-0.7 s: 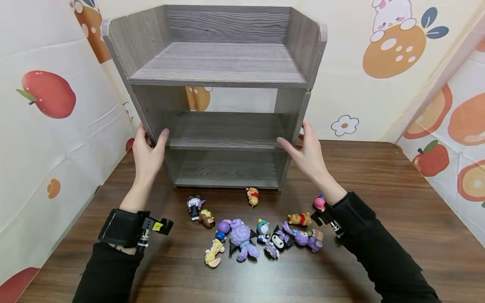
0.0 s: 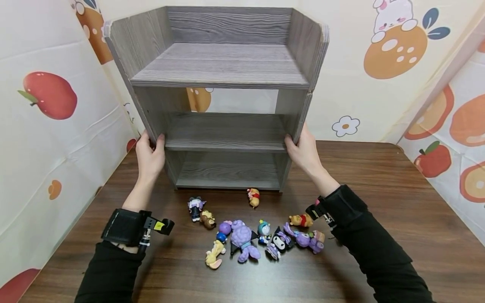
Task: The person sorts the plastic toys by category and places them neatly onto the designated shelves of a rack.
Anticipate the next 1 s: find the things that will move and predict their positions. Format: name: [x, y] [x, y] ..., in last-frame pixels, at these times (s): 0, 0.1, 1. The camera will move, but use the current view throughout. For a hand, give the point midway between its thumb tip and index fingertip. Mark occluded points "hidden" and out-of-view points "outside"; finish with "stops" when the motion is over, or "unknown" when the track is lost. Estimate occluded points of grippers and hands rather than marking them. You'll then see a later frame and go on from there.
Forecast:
gray wooden shelf rack: [225, 121] [225, 121] [236, 122]
left hand: [158, 133] [158, 133] [168, 134]
right hand: [291, 124] [291, 125] [302, 130]

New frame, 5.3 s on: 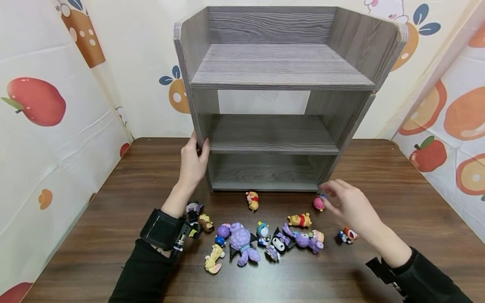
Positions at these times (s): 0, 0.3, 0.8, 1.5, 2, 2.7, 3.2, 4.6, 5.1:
Doraemon figure with pink hat: [320, 203] [320, 203] [318, 204] [317, 203] [318, 202] [318, 203] [317, 203] [343, 165] [364, 103]
right hand: [323, 197] [321, 206] [324, 208] [319, 205] [318, 204] [317, 202] [317, 203] [340, 167] [366, 104]

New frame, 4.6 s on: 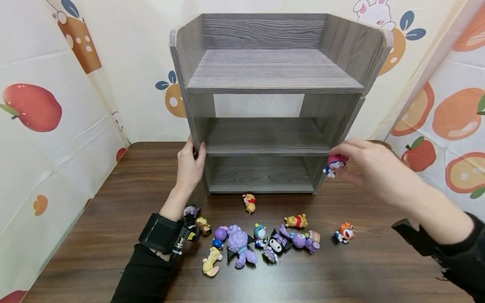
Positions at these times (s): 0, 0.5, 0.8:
Doraemon figure with pink hat: [335, 165] [353, 105] [354, 75]
right hand: [332, 167] [355, 106] [357, 73]

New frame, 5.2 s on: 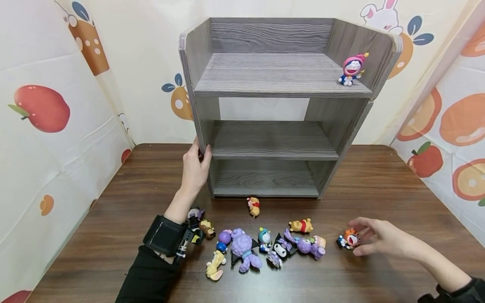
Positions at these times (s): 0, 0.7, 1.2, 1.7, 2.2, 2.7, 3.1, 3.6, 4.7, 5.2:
Doraemon figure with orange crab hat: [349, 239] [347, 238] [348, 223] [341, 225] [340, 226] [341, 226] [342, 226] [339, 210] [319, 135] [319, 83]
right hand: [353, 240] [350, 239] [348, 225] [342, 227] [338, 230] [338, 227] [341, 227] [338, 212] [319, 131] [320, 76]

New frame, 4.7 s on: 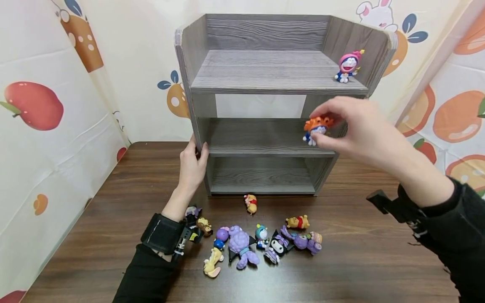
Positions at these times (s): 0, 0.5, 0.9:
Doraemon figure with orange crab hat: [316, 130] [316, 80] [316, 68]
right hand: [315, 128] [317, 73] [317, 60]

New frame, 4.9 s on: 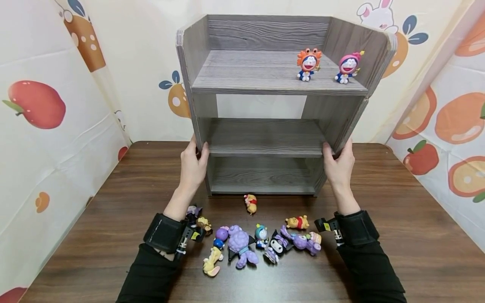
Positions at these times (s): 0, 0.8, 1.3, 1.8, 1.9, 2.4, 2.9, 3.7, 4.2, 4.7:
Doraemon figure with teal hat: [261, 236] [261, 236] [261, 236] [261, 236] [261, 236] [262, 234] [261, 233] [264, 178] [270, 117] [277, 68]
left hand: [203, 137] [207, 155] [228, 193] [254, 222] [258, 225] [262, 236] [261, 236] [267, 177] [275, 111] [282, 63]

